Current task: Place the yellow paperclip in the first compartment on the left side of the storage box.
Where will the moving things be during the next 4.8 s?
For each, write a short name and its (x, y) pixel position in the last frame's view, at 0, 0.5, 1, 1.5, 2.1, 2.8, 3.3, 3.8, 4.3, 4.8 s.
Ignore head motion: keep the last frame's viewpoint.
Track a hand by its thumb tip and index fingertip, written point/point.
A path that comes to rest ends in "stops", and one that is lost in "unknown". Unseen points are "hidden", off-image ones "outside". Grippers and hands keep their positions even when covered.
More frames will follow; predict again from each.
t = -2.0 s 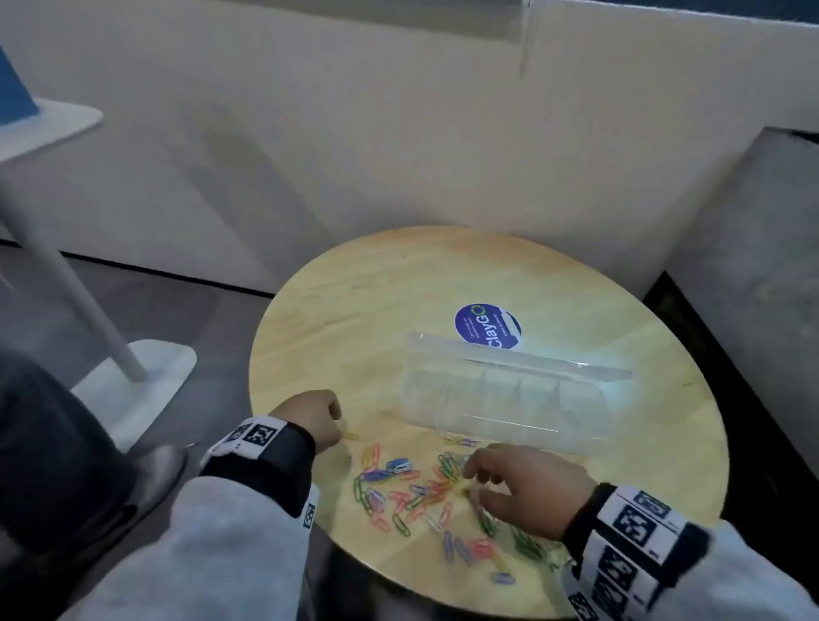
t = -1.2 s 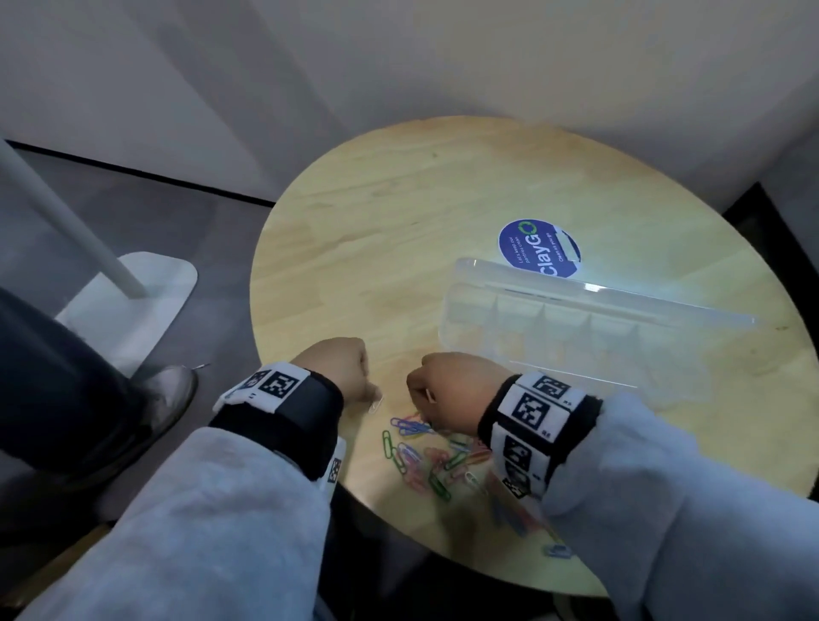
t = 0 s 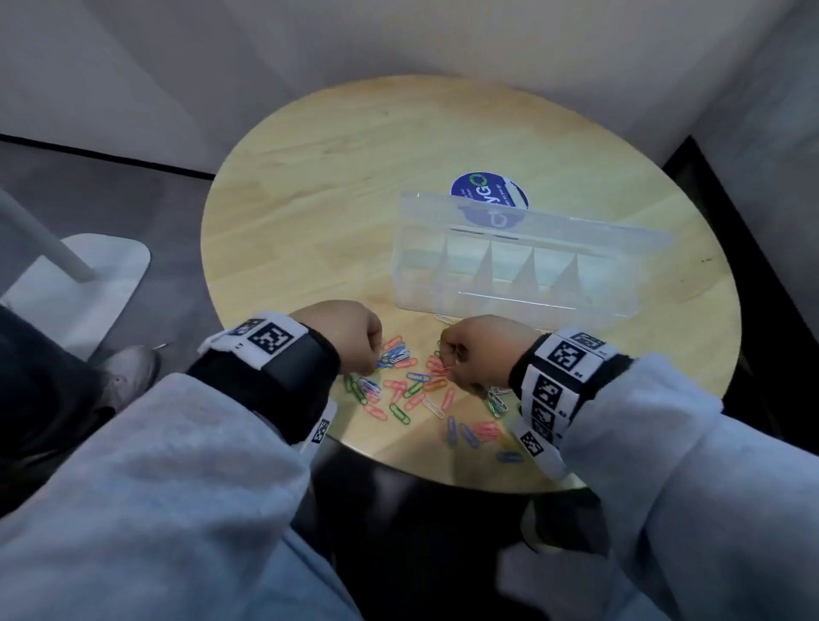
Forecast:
bunch of yellow paperclips: hidden (506, 354) (504, 366) (522, 366) (544, 366) hidden hidden hidden hidden hidden
left hand: (367, 358)/(377, 357) (368, 367)/(376, 360) (401, 349)/(391, 348) (405, 323)/(450, 322) (439, 382)/(430, 373) (408, 356)/(403, 353) (424, 380)/(435, 378) (424, 392)/(431, 396) (439, 333)/(437, 320) (439, 290)/(439, 304)
right hand: (454, 372)/(455, 368) (492, 344)/(508, 340) (497, 346)/(481, 348) (466, 382)/(467, 372) (517, 357)/(521, 344) (492, 359)/(496, 360) (482, 351)/(477, 351) (487, 372)/(490, 371) (513, 352)/(500, 344) (477, 338)/(461, 325)

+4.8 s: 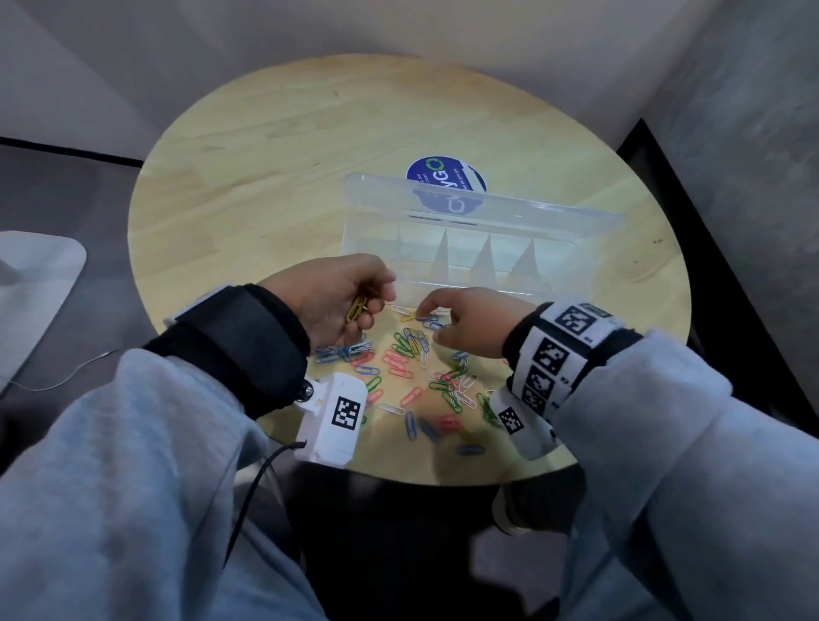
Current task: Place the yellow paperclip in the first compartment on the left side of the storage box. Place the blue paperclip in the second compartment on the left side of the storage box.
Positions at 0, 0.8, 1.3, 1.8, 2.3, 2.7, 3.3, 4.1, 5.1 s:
bunch of yellow paperclips: (357, 307) hidden hidden hidden (322, 262) (315, 257) (340, 251) (367, 264) (367, 264)
left hand: (391, 280)/(390, 296) (403, 346)/(417, 339) (392, 348)/(385, 342) (355, 275)/(345, 268) (328, 247)/(357, 242) (323, 230)/(342, 225) (345, 238)/(370, 225) (348, 219)/(378, 195) (353, 339)/(364, 332)
right hand: (434, 329)/(418, 316) (442, 348)/(431, 331) (441, 347)/(443, 351) (429, 355)/(432, 350) (448, 349)/(446, 347) (447, 331)/(434, 333) (415, 356)/(414, 360) (396, 256)/(375, 234) (424, 368)/(420, 366)

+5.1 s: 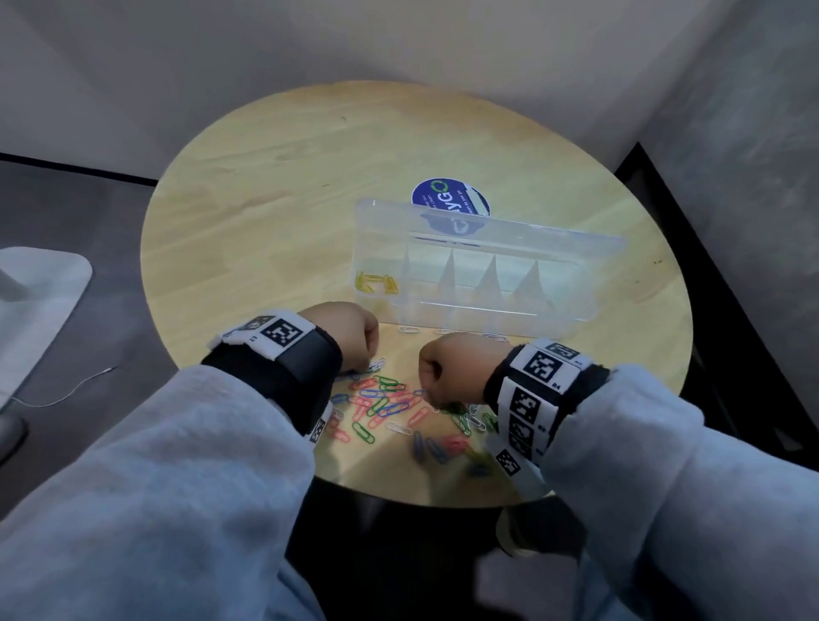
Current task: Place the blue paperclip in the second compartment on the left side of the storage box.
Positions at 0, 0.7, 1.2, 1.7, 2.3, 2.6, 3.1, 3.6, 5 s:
bunch of blue paperclips: hidden hidden hidden (316, 298) hidden hidden hidden (306, 324) hidden
left hand: (361, 358)/(372, 352) (357, 363)/(350, 360) (343, 351)/(335, 349) (316, 290)/(349, 286) (307, 361)/(316, 360) (326, 380)/(325, 372) (323, 325)/(315, 323) (320, 302)/(333, 314) (347, 397)/(339, 387)
right hand: (431, 387)/(427, 386) (441, 370)/(425, 374) (403, 409)/(399, 399) (404, 402)/(405, 394) (382, 346)/(378, 355) (358, 362)/(350, 356) (376, 371)/(386, 370) (407, 349)/(389, 351) (388, 394)/(382, 397)

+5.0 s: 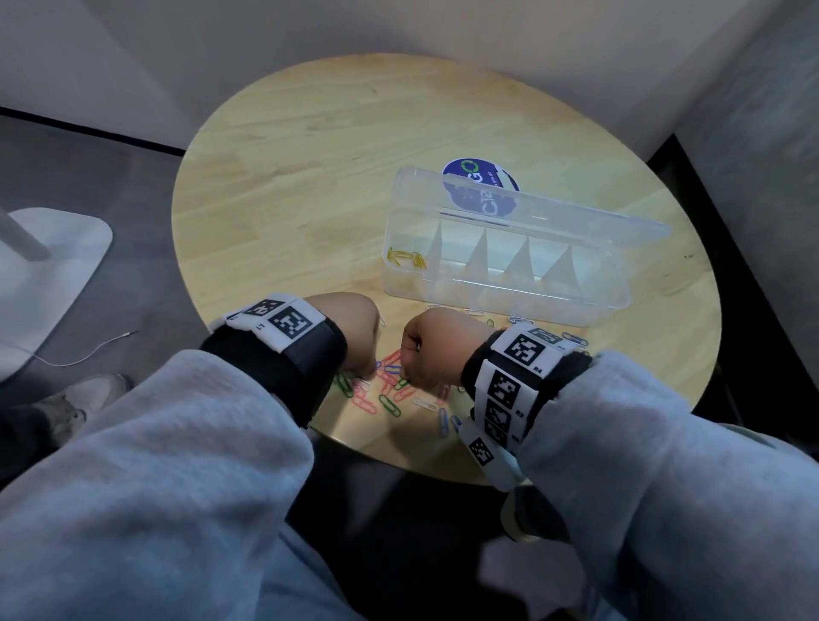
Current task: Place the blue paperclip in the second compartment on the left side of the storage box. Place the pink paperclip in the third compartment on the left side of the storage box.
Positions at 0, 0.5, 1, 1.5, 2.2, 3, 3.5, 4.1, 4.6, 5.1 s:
bunch of blue paperclips: hidden hidden (360, 283) hidden hidden (406, 248) (456, 237) (452, 265) stops
bunch of blue paperclips: hidden hidden hidden (498, 344) (508, 329) (521, 310) (493, 244) hidden hidden hidden
left hand: (373, 370)/(365, 360) (389, 331)/(377, 331) (384, 269)/(381, 261) (418, 263)/(398, 282) (423, 297)/(408, 316) (411, 187)/(433, 224) (451, 165)/(469, 215) (411, 224)/(417, 229) (387, 313)/(386, 299) (373, 386)/(387, 346)
right hand: (414, 369)/(408, 372) (402, 371)/(399, 369) (423, 353)/(436, 351) (485, 328)/(478, 332) (441, 427)/(471, 419) (485, 309)/(493, 295) (498, 244)/(484, 225) (489, 257)/(479, 242) (451, 373)/(442, 355) (442, 389)/(425, 366)

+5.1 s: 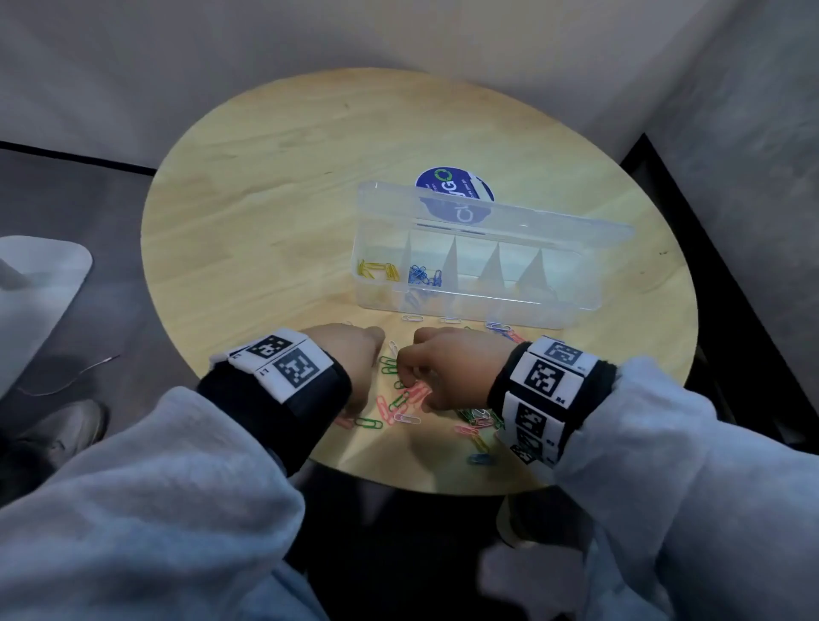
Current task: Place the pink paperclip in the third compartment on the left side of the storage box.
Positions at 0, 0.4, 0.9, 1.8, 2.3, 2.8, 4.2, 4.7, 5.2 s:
bunch of pink paperclips: hidden hidden hidden (355, 317) hidden hidden hidden (300, 265) hidden
left hand: (350, 402)/(363, 361) (362, 396)/(366, 378) (360, 390)/(364, 388) (368, 299)/(392, 297) (374, 378)/(369, 367) (377, 408)/(393, 402) (382, 392)/(381, 395) (298, 285)/(275, 274) (270, 302)/(283, 303)
right hand: (420, 402)/(403, 379) (419, 397)/(410, 384) (435, 376)/(430, 373) (451, 332)/(451, 333) (429, 381)/(423, 363) (425, 380)/(419, 372) (452, 339)/(451, 342) (376, 360)/(412, 351) (328, 433)/(321, 395)

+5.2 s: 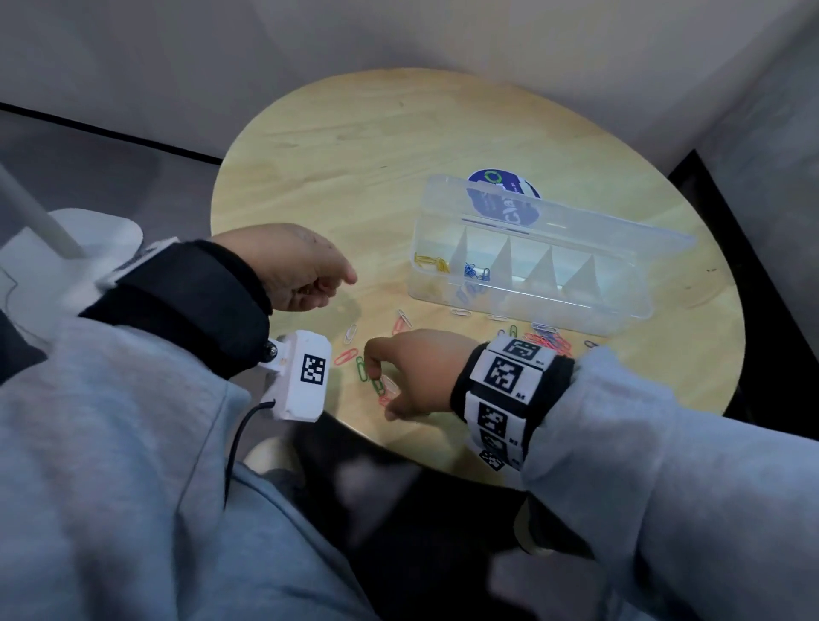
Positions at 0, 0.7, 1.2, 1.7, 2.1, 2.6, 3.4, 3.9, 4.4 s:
bunch of pink paperclips: hidden hidden hidden hidden (345, 300) hidden hidden hidden (423, 266)
bunch of pink paperclips: hidden hidden hidden hidden hidden (489, 339) hidden hidden (519, 317)
left hand: (337, 281)/(351, 283) (345, 358)/(337, 352) (354, 342)/(350, 343) (373, 305)/(366, 296) (371, 290)/(382, 289) (404, 323)/(391, 323) (392, 338)/(385, 332) (381, 290)/(370, 281) (450, 256)/(466, 262)
right hand: (380, 411)/(374, 375) (398, 365)/(401, 342) (422, 362)/(430, 361) (411, 349)/(424, 343) (426, 372)/(432, 367) (466, 334)/(444, 324) (422, 373)/(422, 367) (394, 376)/(396, 377) (489, 305)/(494, 292)

